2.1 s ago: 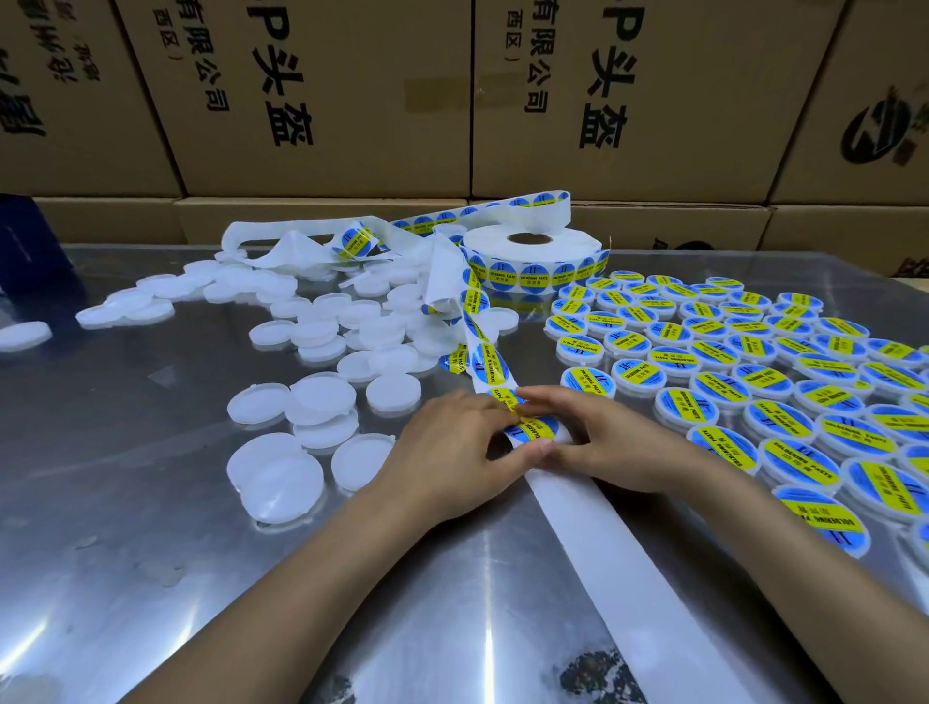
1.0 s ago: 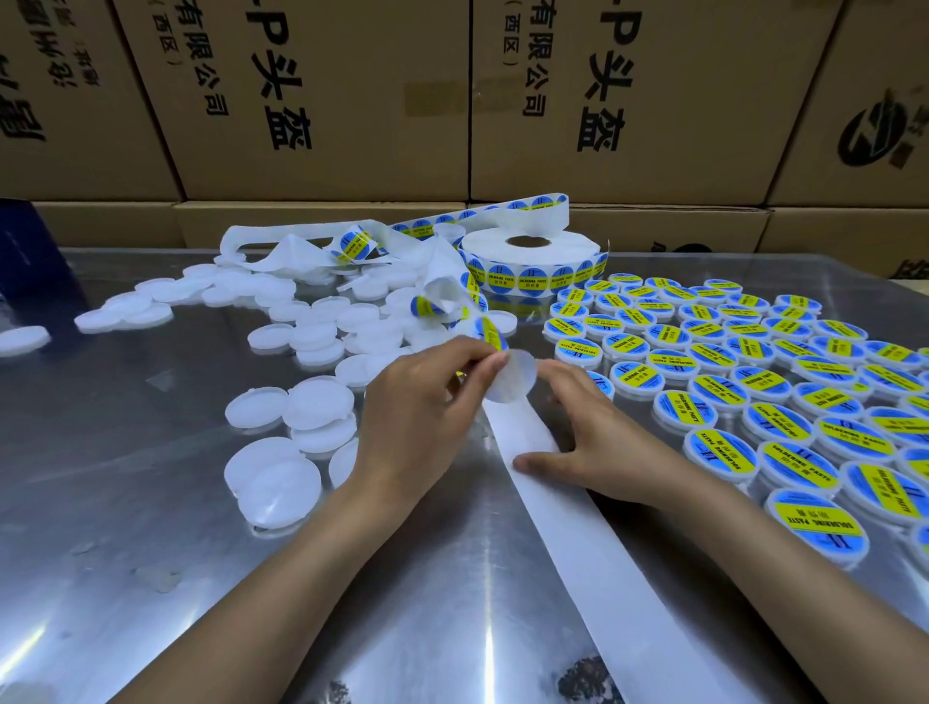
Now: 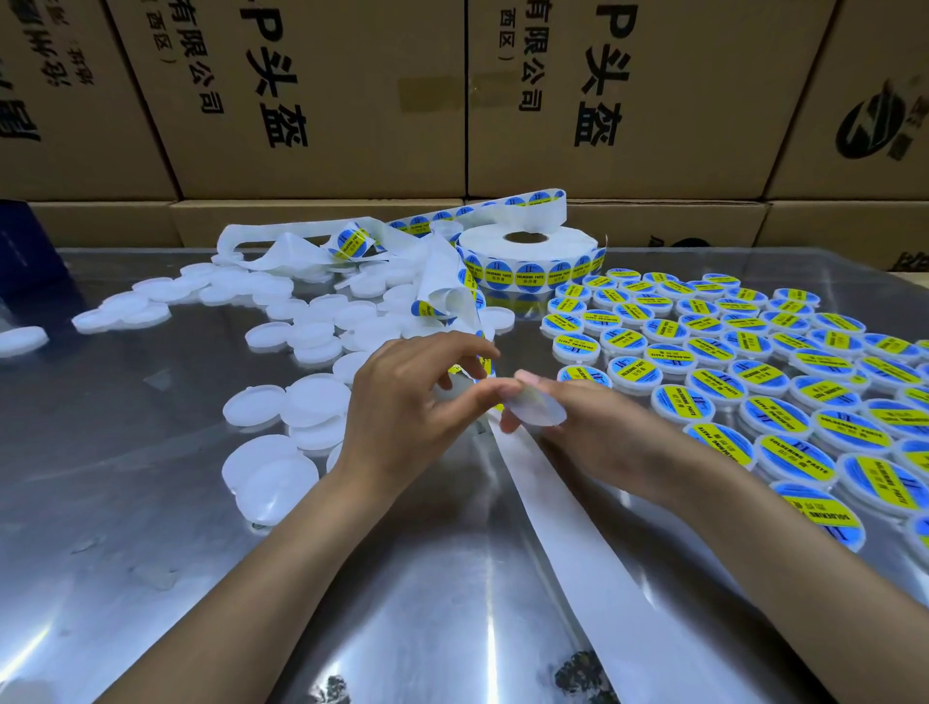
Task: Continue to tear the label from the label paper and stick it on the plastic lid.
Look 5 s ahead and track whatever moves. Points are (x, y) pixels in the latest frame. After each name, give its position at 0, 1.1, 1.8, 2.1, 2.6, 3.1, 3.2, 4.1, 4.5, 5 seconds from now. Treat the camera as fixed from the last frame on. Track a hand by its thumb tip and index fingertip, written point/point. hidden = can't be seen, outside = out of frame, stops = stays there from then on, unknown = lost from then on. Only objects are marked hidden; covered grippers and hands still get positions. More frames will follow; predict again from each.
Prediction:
round blue and yellow label: (536, 405) (528, 371) (519, 371) (522, 378) (523, 382) (521, 379) (524, 374) (554, 401) (551, 371) (571, 394)
white plastic lid: hidden (443, 409) (508, 385) (517, 385) (519, 386) (519, 383) (521, 378) (552, 404) (551, 372) (571, 397)
left hand: (514, 369)/(493, 353) (469, 419)/(459, 389) (523, 412)/(498, 298) (538, 416)/(504, 295) (542, 418)/(499, 290) (549, 413)/(496, 284) (547, 408)/(495, 284) (572, 439)/(554, 337) (561, 417)/(573, 404) (482, 422)/(441, 404)
right hand: (513, 375)/(491, 426) (544, 354)/(536, 360) (538, 364)/(533, 371) (531, 366)/(540, 380) (528, 367)/(539, 381) (524, 368)/(537, 369) (523, 365)/(537, 360) (559, 325)/(516, 369) (570, 318)/(534, 379) (579, 361)/(575, 386)

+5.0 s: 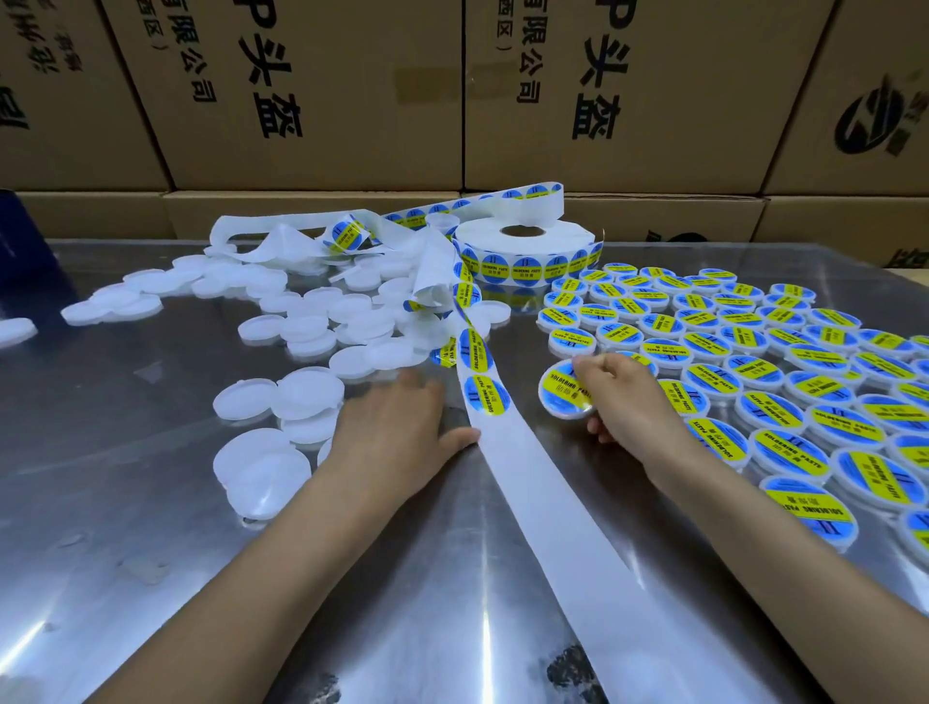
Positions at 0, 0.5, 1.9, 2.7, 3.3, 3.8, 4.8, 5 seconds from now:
round blue and yellow label: (566, 388) (545, 407) (606, 376) (606, 376) (606, 376) (606, 376) hidden hidden
white plastic lid: (566, 390) (545, 410) (606, 378) (606, 378) (606, 378) (606, 378) hidden hidden
round blue and yellow label: (486, 395) (486, 395) (506, 415) (513, 395) (480, 326) (525, 412) (532, 356) (528, 360)
white plastic lid: (328, 453) hidden (407, 431) (407, 431) (407, 431) (407, 431) (411, 430) (417, 422)
left hand: (477, 415)/(436, 398) (474, 415)/(467, 374) (521, 435)/(519, 400) (516, 399)/(518, 382) (466, 318)/(458, 306) (506, 374)/(491, 306) (452, 446)/(417, 411) (457, 440)/(435, 395)
right hand: (575, 355)/(571, 380) (550, 385)/(539, 380) (512, 425)/(501, 373) (511, 406)/(510, 363) (518, 394)/(525, 354) (502, 376)/(472, 400) (552, 346)/(543, 349) (547, 353)/(538, 357)

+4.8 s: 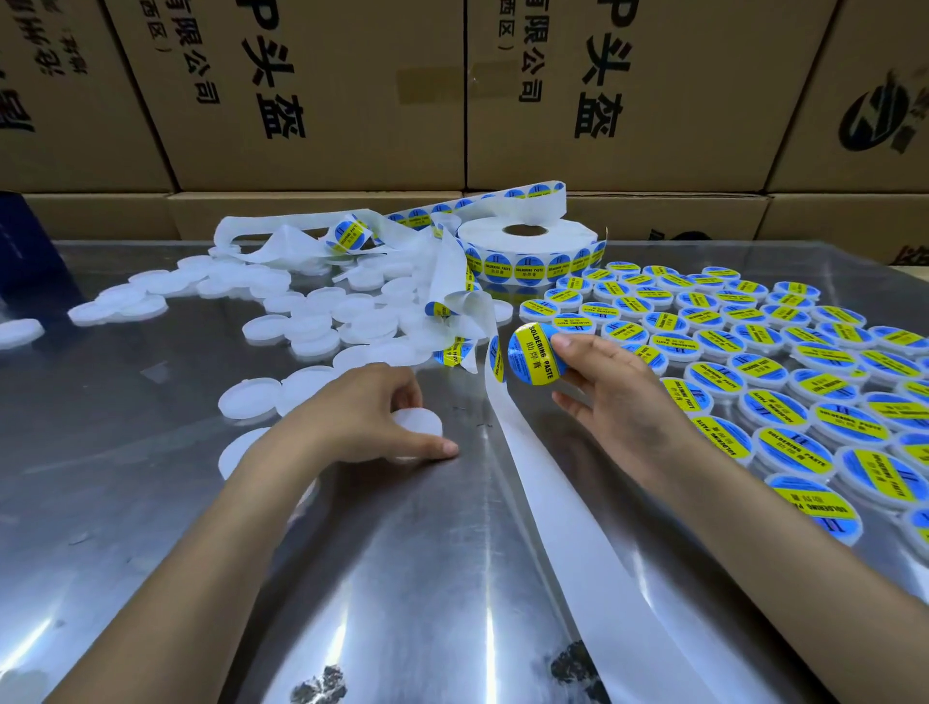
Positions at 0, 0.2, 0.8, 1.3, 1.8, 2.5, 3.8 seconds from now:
round blue and yellow label: (536, 354) (530, 358) (523, 356) (514, 356) (512, 363) (520, 362) (549, 383)
white plastic lid: (415, 428) (421, 421) (449, 347) (495, 360) (509, 368) (515, 368) (548, 386)
left hand: (455, 445)/(420, 410) (461, 439)/(439, 394) (464, 373)/(448, 294) (526, 397)/(498, 299) (536, 403)/(513, 300) (549, 398)/(504, 294) (571, 422)/(557, 334)
right hand: (556, 345)/(547, 348) (550, 351)/(542, 356) (549, 350)/(540, 356) (541, 351)/(534, 357) (536, 353)/(534, 369) (523, 348)/(533, 360) (568, 316)/(514, 366)

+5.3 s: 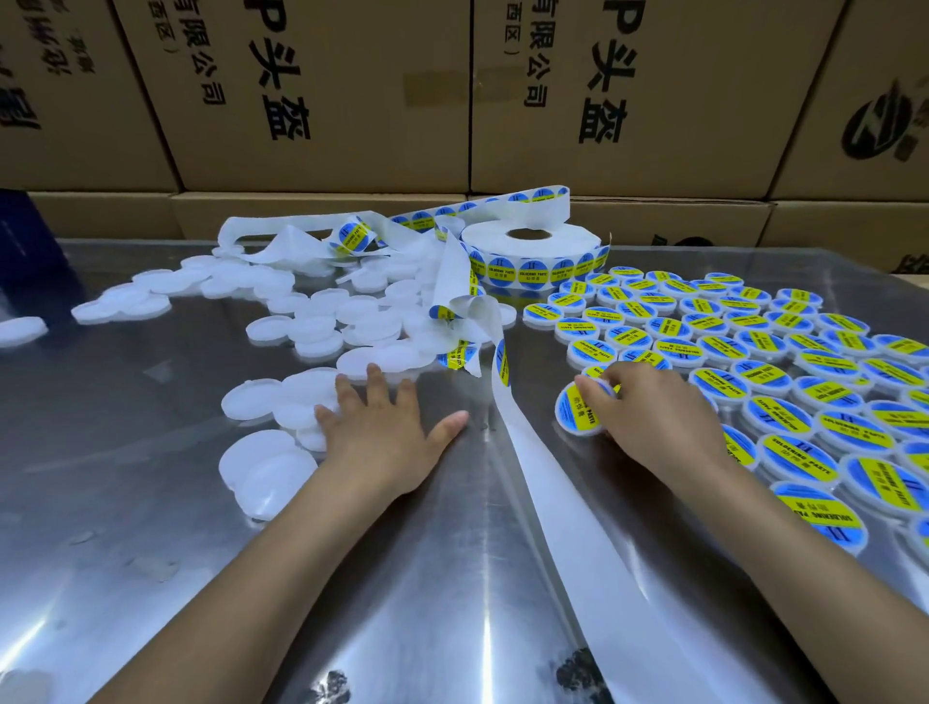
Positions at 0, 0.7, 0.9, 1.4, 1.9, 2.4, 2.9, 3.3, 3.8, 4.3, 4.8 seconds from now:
long label backing strip: (540, 467) (540, 467) (540, 467) (516, 435) (572, 441) (551, 433) (571, 429) (572, 422) (513, 436) (522, 433) (536, 464)
round blue and yellow label: (581, 408) (602, 399) (609, 397) (627, 392) stops
white plastic lid: (581, 411) (602, 402) (609, 400) (627, 395) stops
round blue and yellow label: (502, 363) (502, 363) (502, 363) (506, 350) (541, 360) (529, 381) (554, 372) (555, 371) (545, 476) (545, 476) (537, 452)
left hand: (462, 411)/(408, 380) (492, 397)/(492, 417) (518, 399)/(483, 440) (499, 396)/(495, 372) (530, 418)/(529, 409) (415, 314)/(496, 312) (393, 292)/(445, 277) (425, 274)/(444, 263) (475, 342)/(465, 304) (485, 362)/(479, 325) (543, 477)/(521, 392)
right hand: (581, 373)/(605, 400) (578, 394)/(592, 388) (539, 397)/(534, 371) (519, 377)/(512, 372) (539, 362)/(532, 380) (528, 392)/(493, 383) (553, 383)/(524, 375) (553, 389)/(528, 383) (527, 399)/(544, 422) (523, 437)/(545, 433) (518, 429)/(533, 400)

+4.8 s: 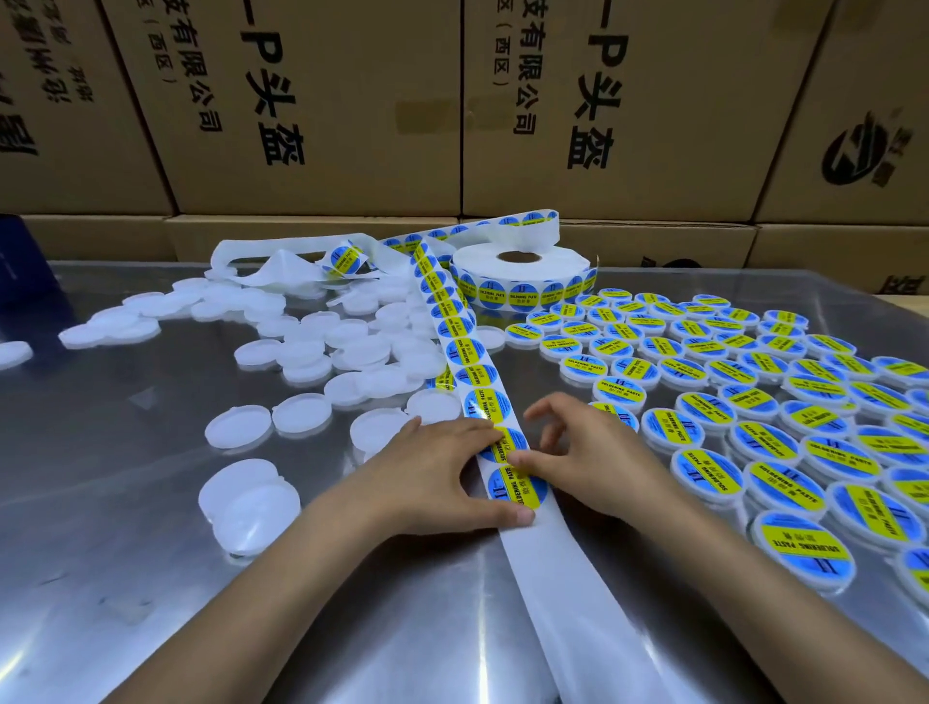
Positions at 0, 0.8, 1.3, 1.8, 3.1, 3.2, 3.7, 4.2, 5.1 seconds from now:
round blue and yellow label: (515, 488) (502, 472) (497, 448) (500, 455) (523, 383) (516, 381) (504, 404) (505, 407) (518, 409)
white plastic lid: (379, 430) (379, 430) (379, 430) (379, 430) (435, 377) (457, 381) (497, 408) (500, 409) (515, 411)
left hand: (527, 507)/(508, 418) (514, 483)/(502, 420) (507, 464)/(501, 427) (519, 471)/(508, 438) (419, 351)/(421, 373) (437, 358)/(452, 374) (474, 374)/(493, 390) (477, 376)/(496, 393) (486, 381)/(508, 393)
right hand: (503, 457)/(519, 427) (502, 476)/(492, 416) (496, 460)/(491, 416) (495, 453)/(498, 435) (555, 371)/(532, 366) (546, 376)/(516, 371) (526, 386)/(507, 386) (527, 385)/(519, 391) (489, 405)/(495, 381)

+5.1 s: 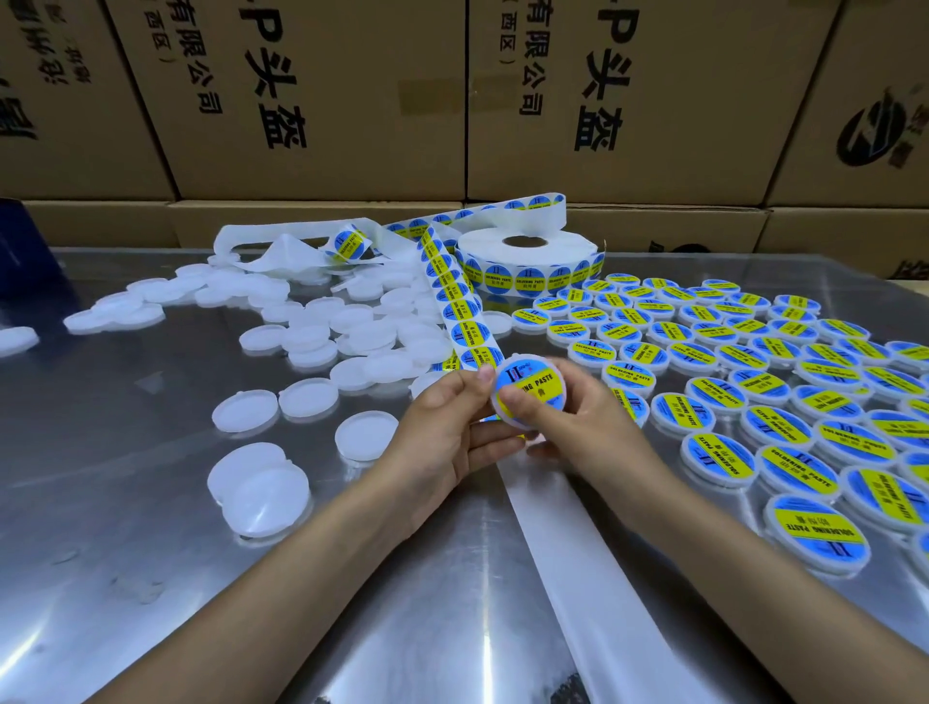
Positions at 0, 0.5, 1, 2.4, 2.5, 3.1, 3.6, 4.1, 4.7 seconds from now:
round blue and yellow label: (530, 390) (552, 412) (556, 416) (555, 380) (557, 381) (607, 377) (607, 377) hidden hidden
white plastic lid: (528, 392) (549, 413) (553, 416) (555, 383) (557, 384) (607, 381) (607, 381) hidden hidden
round blue and yellow label: (511, 429) (511, 429) (511, 429) (511, 429) (511, 429) (511, 429) (514, 417) (497, 374) (506, 397)
left hand: (496, 364)/(518, 376) (522, 365)/(544, 392) (568, 455)/(554, 399) (482, 419)/(460, 375) (477, 416)/(449, 389) (486, 418)/(477, 390) (512, 418)/(518, 425) (481, 352)/(478, 356) (484, 382)/(478, 370)
right hand: (499, 388)/(504, 364) (565, 339)/(555, 413) (570, 350)/(558, 412) (550, 384)/(561, 359) (537, 400)/(539, 371) (506, 448)/(506, 390) (505, 445)/(505, 399) (536, 358)/(527, 366) (521, 384)/(512, 402)

